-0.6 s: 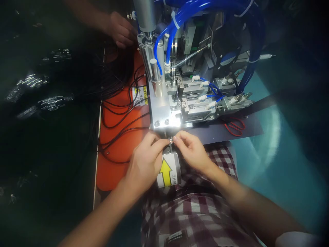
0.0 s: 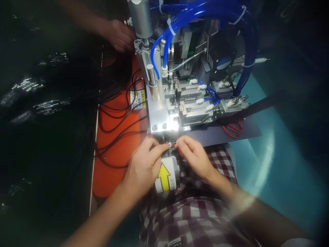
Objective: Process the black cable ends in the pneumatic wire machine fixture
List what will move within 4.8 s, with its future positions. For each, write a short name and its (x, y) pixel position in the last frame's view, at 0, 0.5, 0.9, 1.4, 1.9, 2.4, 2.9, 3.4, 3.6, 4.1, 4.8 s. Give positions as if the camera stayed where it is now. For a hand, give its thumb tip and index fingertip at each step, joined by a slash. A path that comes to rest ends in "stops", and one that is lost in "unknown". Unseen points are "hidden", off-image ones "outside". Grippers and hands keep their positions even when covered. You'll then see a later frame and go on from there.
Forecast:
right hand: (178, 142)/(178, 151) (174, 143)/(177, 149) (175, 145)/(176, 150) (174, 144)/(177, 149) (172, 144)/(176, 149) (172, 143)/(176, 149) (173, 145)/(176, 148) (174, 145)/(177, 147) (174, 145)/(177, 150) (173, 143)/(175, 146) (175, 141)/(174, 144)

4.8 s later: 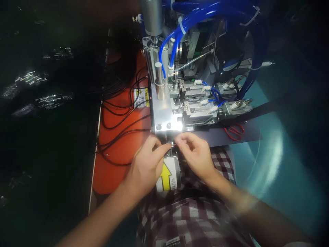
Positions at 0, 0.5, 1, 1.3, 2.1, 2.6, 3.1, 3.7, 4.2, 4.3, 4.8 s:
right hand: (178, 140)/(176, 144) (177, 142)/(177, 146) (178, 143)/(177, 146) (178, 143)/(177, 146) (179, 140)/(179, 145) (178, 143)/(177, 147) (176, 142)/(177, 147) (173, 141)/(175, 145) (175, 141)/(177, 147) (176, 141)/(177, 146) (179, 140)/(185, 151)

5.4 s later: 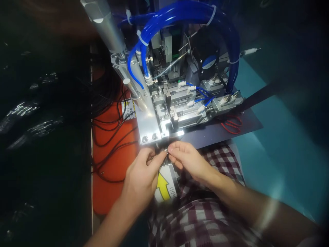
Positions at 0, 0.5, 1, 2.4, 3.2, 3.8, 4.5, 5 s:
black cable with stripped end: (119, 181) (122, 178) (118, 182) (116, 184) (123, 181) (121, 170) (114, 174) (111, 158)
left hand: (154, 162)/(164, 153) (154, 163)/(164, 153) (151, 163)/(161, 156) (153, 163)/(163, 154) (124, 182)/(132, 173) (114, 187)/(128, 163) (117, 185)/(130, 164) (116, 157)/(129, 142)
right hand: (167, 148)/(171, 156) (170, 147)/(172, 155) (169, 147)/(175, 157) (169, 149)/(173, 156) (169, 150)/(173, 155) (167, 152)/(172, 155) (202, 173)/(203, 174) (200, 196)/(201, 193)

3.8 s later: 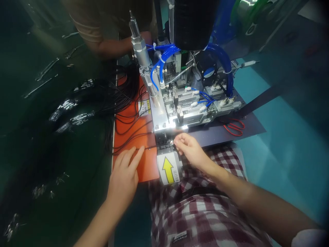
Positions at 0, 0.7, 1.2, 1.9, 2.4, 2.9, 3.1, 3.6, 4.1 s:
black cable with stripped end: (137, 150) (132, 151) (131, 140) (130, 146) stops
black cable with stripped end: hidden hidden hidden (129, 195) (149, 195) (157, 174) (163, 170) (161, 158) (161, 157)
left hand: (130, 165)/(141, 149) (132, 164)/(143, 150) (133, 142)/(143, 132) (133, 192)/(143, 175) (151, 194)/(154, 191) (163, 181)/(169, 171) (171, 170)/(174, 169) (170, 156)/(174, 160) (169, 156)/(173, 148)
right hand: (173, 140)/(177, 144) (201, 161)/(203, 165) (199, 181)/(201, 182) (183, 206)/(172, 192) (175, 189)/(172, 193) (174, 164)/(176, 166) (177, 157)/(180, 162) (177, 148)/(177, 152) (172, 153)/(178, 160)

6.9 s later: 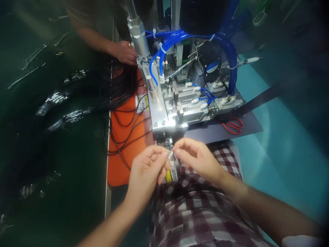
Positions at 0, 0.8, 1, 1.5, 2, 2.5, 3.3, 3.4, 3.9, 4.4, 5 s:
black cable with stripped end: (160, 157) (159, 157) (160, 157) (159, 158) (159, 157) (160, 159) (161, 161) (162, 162) (160, 161) (164, 167) (160, 162)
left hand: (168, 152)/(168, 158) (168, 150)/(169, 156) (171, 153)/(168, 155) (167, 153)/(169, 157) (168, 153)/(169, 161) (170, 154)/(169, 162) (174, 161)/(172, 161) (174, 161)/(172, 163) (169, 156)/(168, 164) (169, 171)/(176, 165) (169, 161)/(170, 160)
right hand: (173, 152)/(175, 156) (171, 153)/(175, 158) (172, 153)/(175, 159) (171, 155)/(175, 161) (173, 150)/(173, 153) (176, 155)/(176, 158) (176, 152)/(179, 158) (178, 150)/(181, 156) (176, 157)/(174, 160) (172, 161)/(178, 167) (172, 158)/(176, 165)

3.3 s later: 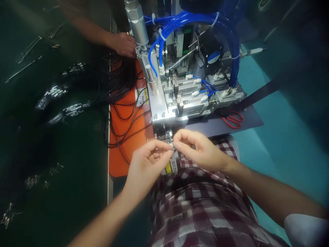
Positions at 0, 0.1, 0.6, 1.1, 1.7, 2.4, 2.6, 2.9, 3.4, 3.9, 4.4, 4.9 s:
left hand: (173, 151)/(171, 152) (174, 152)/(171, 154) (169, 147)/(168, 155) (168, 161)/(175, 155) (168, 152)/(169, 151) (167, 146)/(166, 149) (167, 146)/(166, 146) (166, 145)/(166, 144) (167, 146)/(166, 144) (169, 150)/(168, 147) (175, 157)/(173, 151) (170, 150)/(168, 153)
right hand: (175, 143)/(178, 149) (177, 141)/(180, 147) (175, 148)/(174, 151) (171, 151)/(177, 157) (171, 149)/(175, 156) (175, 144)/(174, 147) (175, 147)/(172, 144) (173, 146)/(172, 144) (172, 148)/(174, 151) (173, 148)/(175, 151) (176, 152)/(178, 154) (177, 146)/(176, 146)

